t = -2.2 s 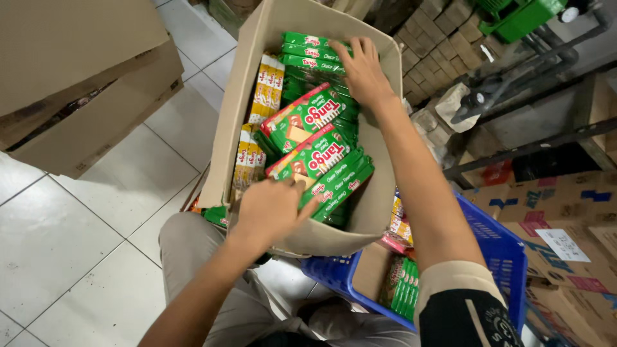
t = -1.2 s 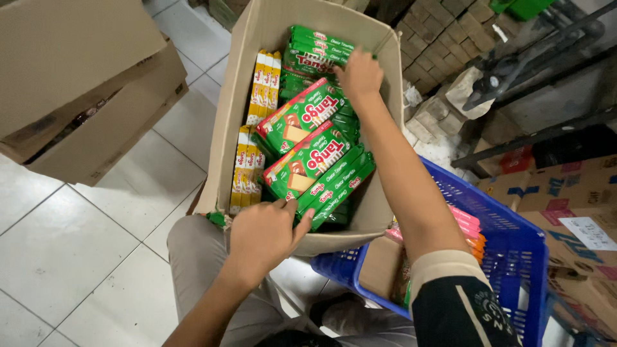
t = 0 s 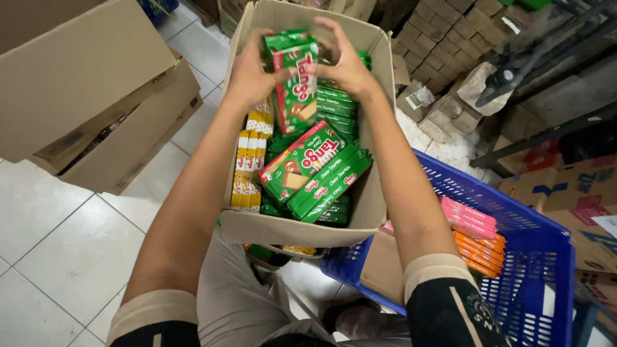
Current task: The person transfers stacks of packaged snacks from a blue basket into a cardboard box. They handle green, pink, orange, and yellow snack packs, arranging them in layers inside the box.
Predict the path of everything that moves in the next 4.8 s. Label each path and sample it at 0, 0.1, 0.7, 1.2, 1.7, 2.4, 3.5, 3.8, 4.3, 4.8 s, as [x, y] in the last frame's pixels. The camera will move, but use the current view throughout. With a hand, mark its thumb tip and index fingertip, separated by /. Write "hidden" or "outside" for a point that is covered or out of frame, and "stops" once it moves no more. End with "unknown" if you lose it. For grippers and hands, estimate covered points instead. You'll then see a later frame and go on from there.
green Tango wafer stack: [295, 82] [291, 66] [314, 79] [307, 85] [326, 83] stops
green Tango wafer stack: [302, 162] [302, 162] [302, 162] [302, 162] [300, 163] [306, 100] [317, 102] [321, 98] [332, 108] [323, 108]
green Tango wafer stack: [331, 183] [331, 183] [331, 183] [331, 183] [331, 183] [331, 183] [331, 183] [331, 183] [323, 183] [326, 122]
left hand: [295, 79]/[275, 43] [290, 61]/[265, 37] [292, 87]/[277, 73] [304, 172]/[281, 152] [301, 174]/[286, 157] [304, 124]/[306, 111] [295, 128]/[296, 90] [296, 131]/[299, 91] [303, 128]/[301, 92] [314, 137]/[308, 99]
right hand: [304, 74]/[312, 24] [301, 98]/[306, 47] [331, 100]/[321, 65] [314, 112]/[334, 65] [323, 136]/[334, 125] [307, 116]/[327, 78] [337, 132]/[338, 98] [333, 130]/[346, 99] [351, 190]/[333, 158] [337, 155]/[348, 124]

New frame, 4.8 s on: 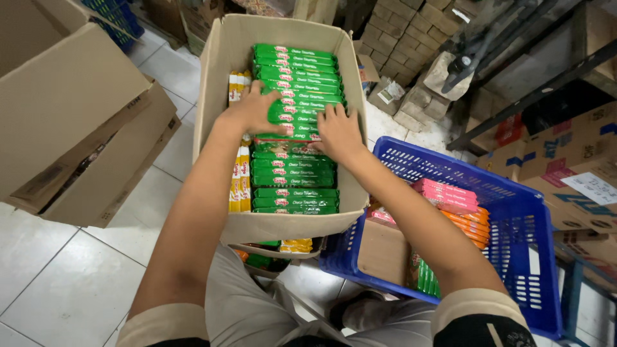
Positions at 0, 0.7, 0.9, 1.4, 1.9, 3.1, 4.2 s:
green Tango wafer stack: [301, 123] [305, 113] [311, 102] [276, 85] [280, 116] [265, 149] [299, 128]
left hand: [291, 138]/[281, 104] [298, 147]/[310, 98] [293, 137]/[303, 95] [170, 39]/[217, 18] [270, 64]/[253, 79] [279, 150]/[286, 133] [288, 161]/[295, 101]
right hand: [316, 153]/[322, 123] [297, 134]/[318, 95] [304, 115]/[347, 74] [301, 131]/[315, 84] [307, 147]/[302, 103] [289, 171]/[292, 135] [312, 118]/[329, 97]

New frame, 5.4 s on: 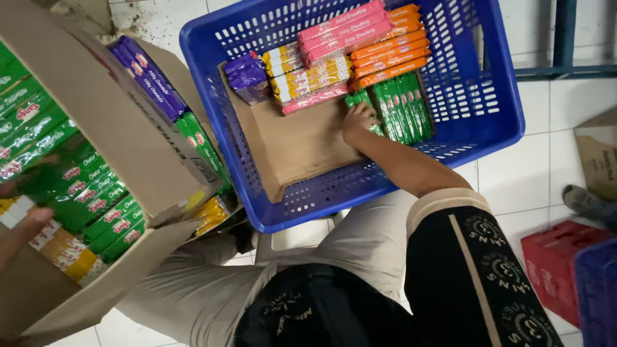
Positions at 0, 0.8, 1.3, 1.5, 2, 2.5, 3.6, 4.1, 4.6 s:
green Tango wafer stack: [364, 114] [298, 130] outside outside outside [38, 184] [47, 169] stops
green Tango wafer stack: [392, 110] [392, 110] hidden hidden hidden hidden [385, 115] [390, 104] [359, 120]
right hand: [359, 118]/[364, 109] [318, 151]/[303, 117] outside outside [38, 244]/outside [64, 213]/[9, 193] [379, 115]/[393, 99] [360, 107]/[388, 97] [342, 135]/[351, 102]

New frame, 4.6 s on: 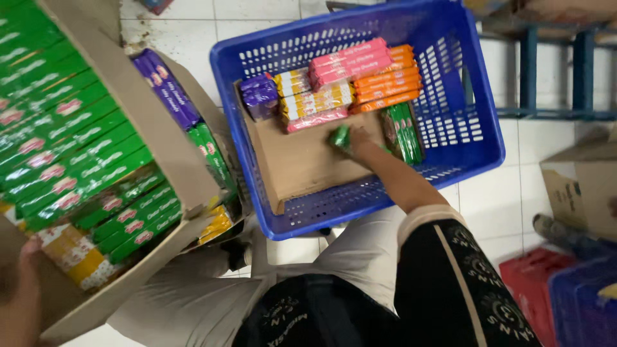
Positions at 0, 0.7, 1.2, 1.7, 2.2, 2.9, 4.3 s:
green Tango wafer stack: [355, 143] [233, 79] [20, 234] [99, 213] [117, 198] [114, 203] [114, 203]
green Tango wafer stack: [404, 133] [404, 133] [404, 133] [404, 133] [404, 133] [404, 133] [338, 133]
left hand: [32, 244]/[33, 269] [70, 255]/[13, 243] outside [44, 266]/[47, 253] [113, 268]/[95, 245] [138, 298]/[154, 252] [190, 249]/[176, 225]
right hand: [339, 156]/[348, 126] [264, 169]/[255, 57] [49, 268]/outside [136, 227]/[72, 206] [328, 109]/[329, 109] [394, 141]/[399, 130] [358, 156]/[350, 125]

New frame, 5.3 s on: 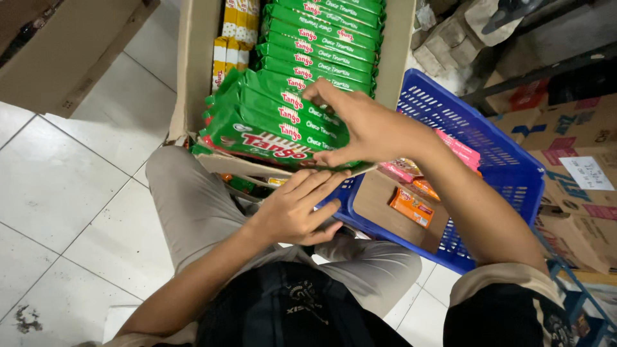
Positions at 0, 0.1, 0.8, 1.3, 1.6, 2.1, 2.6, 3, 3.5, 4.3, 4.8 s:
green Tango wafer stack: [275, 120] [277, 121] outside outside outside outside stops
blue plastic basket: [439, 178] [439, 178] [439, 178] [439, 178] [439, 178] [439, 178] [439, 178] [439, 178] [439, 178] [417, 187] [409, 192]
left hand: [344, 226]/[333, 208] [344, 224]/[332, 208] [344, 208]/[336, 194] [341, 200]/[332, 193] [342, 200]/[335, 190] [345, 199]/[341, 180] [332, 176]/[328, 177] [330, 175]/[317, 183] [395, 236]/[392, 212] [363, 229]/[363, 230] [340, 228]/[346, 231]
right hand: [316, 166]/[308, 108] [316, 168]/[305, 110] outside outside outside outside [447, 193]/[468, 184] [440, 176]/[464, 159] [401, 204]/[416, 198] [504, 274]/[506, 282] [478, 303]/[476, 308]

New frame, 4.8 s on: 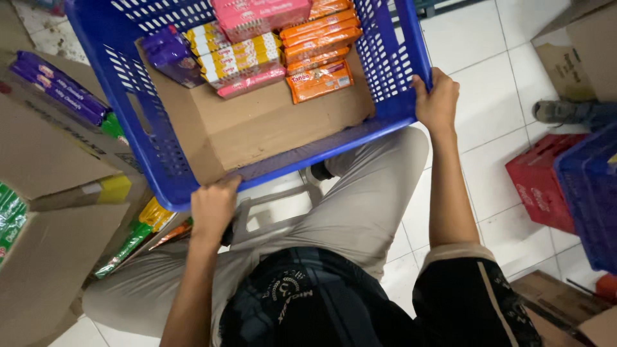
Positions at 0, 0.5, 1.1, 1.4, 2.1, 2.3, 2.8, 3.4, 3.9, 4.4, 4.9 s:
pink Tango wafer stack: [262, 13] [262, 13] [264, 23] [226, 27] outside outside outside outside outside stops
blue plastic basket: [253, 82] [279, 72] [292, 59] [290, 53] stops
green Tango wafer stack: hidden hidden [58, 231] [58, 231] [58, 231] [58, 231] [58, 231] [58, 231] [39, 224] [26, 215] [36, 214]
left hand: [231, 195]/[240, 188] [258, 201]/[249, 181] [259, 203]/[246, 183] [206, 217]/[193, 196] outside outside outside outside outside outside outside
right hand: [418, 82]/[422, 88] [368, 60]/[401, 21] [258, 42]/[237, 8] [233, 68]/[231, 21] outside outside outside outside [57, 245]/outside [47, 242]/outside [59, 233]/outside

